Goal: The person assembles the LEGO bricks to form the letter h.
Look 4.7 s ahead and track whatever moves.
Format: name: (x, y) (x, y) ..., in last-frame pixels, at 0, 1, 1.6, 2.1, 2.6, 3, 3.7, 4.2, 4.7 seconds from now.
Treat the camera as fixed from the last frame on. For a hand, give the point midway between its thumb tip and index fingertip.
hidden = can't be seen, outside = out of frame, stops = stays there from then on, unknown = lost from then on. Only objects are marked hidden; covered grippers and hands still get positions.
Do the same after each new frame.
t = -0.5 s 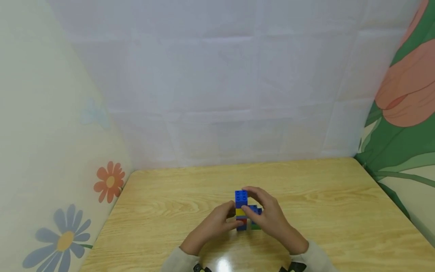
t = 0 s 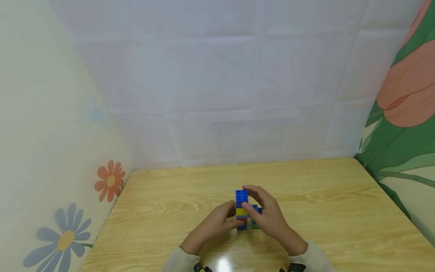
h-shaped LEGO brick assembly: (244, 212) (244, 212) (245, 212) (244, 213) (244, 213) (245, 213) (246, 210) (244, 203) (240, 198)
left hand: (230, 213) (229, 213) (230, 213) (231, 212) (230, 212) (231, 212) (225, 207) (223, 198) (220, 194)
right hand: (229, 194) (229, 194) (228, 193) (228, 194) (228, 194) (241, 188) (243, 209) (241, 201) (237, 197)

